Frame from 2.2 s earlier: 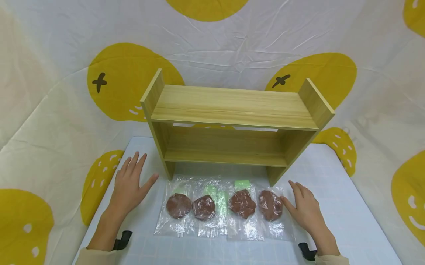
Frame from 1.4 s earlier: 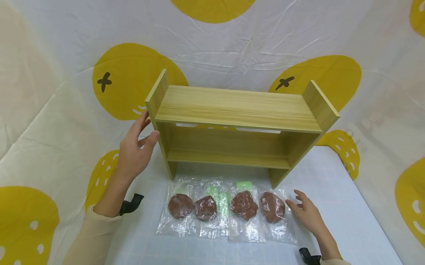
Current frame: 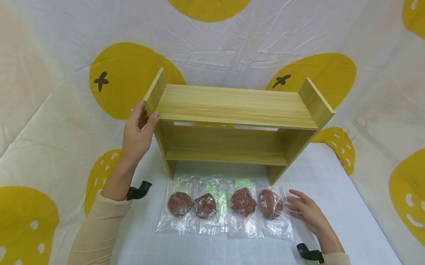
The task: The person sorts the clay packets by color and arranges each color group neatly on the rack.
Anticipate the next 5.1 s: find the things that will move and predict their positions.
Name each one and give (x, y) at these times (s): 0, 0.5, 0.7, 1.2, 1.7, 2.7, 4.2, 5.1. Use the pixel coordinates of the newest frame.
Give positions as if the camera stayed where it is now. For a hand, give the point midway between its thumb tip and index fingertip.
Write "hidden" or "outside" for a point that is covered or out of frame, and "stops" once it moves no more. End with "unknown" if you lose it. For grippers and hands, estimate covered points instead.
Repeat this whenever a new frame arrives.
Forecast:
brown clay packet: (272, 208) (273, 207) (273, 207) (273, 206) (274, 206) (266, 200) (197, 171) (184, 166)
right hand: (291, 197) (288, 201) (288, 200) (286, 201) (285, 200) (282, 195) (209, 169) (193, 174)

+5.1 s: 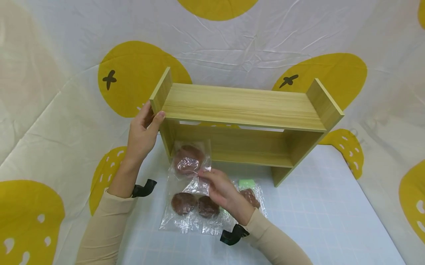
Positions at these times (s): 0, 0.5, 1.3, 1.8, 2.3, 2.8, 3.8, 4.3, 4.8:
brown clay packet: (189, 165) (188, 161) (191, 150) (191, 147) stops
right hand: (198, 174) (191, 173) (193, 177) (193, 170) (191, 165) (200, 174) (248, 186) (262, 189) (264, 196)

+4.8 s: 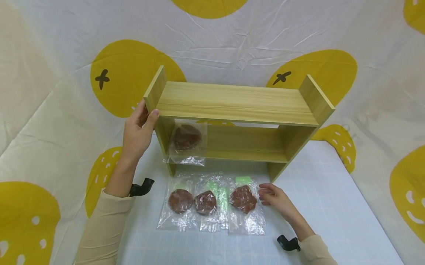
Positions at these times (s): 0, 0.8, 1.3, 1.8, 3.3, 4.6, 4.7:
brown clay packet: (244, 204) (244, 203) (244, 203) (246, 201) (245, 198) (240, 184) (239, 181)
right hand: (260, 192) (257, 195) (257, 195) (259, 190) (256, 199) (253, 183) (251, 181)

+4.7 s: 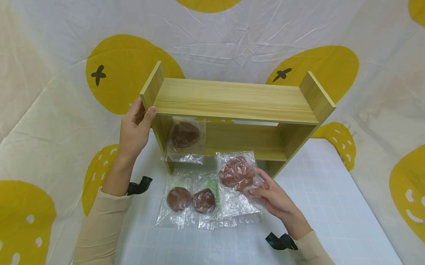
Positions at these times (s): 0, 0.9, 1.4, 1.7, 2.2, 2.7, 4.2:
brown clay packet: (237, 180) (224, 161) (222, 158) (221, 157) (221, 153) (221, 143) (221, 140)
right hand: (250, 180) (232, 166) (230, 168) (227, 179) (228, 177) (230, 168) (229, 165)

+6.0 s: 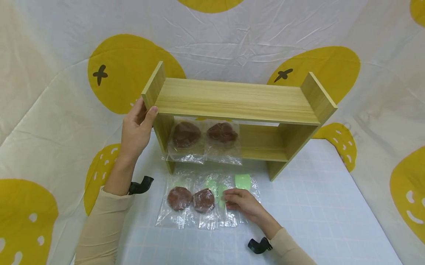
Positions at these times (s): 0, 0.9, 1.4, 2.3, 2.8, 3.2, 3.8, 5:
brown clay packet: (205, 199) (204, 197) (205, 196) (226, 195) (247, 197) (265, 197) (267, 169) (253, 150)
right hand: (224, 197) (216, 201) (219, 199) (245, 199) (268, 202) (287, 203) (286, 179) (270, 167)

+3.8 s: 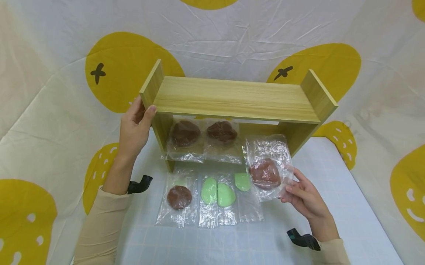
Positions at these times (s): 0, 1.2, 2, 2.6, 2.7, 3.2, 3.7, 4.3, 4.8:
brown clay packet: (267, 169) (253, 149) (253, 145) stops
right hand: (286, 177) (270, 166) (265, 165) (264, 160) (264, 161) (238, 179) (211, 187) (194, 196) (191, 198)

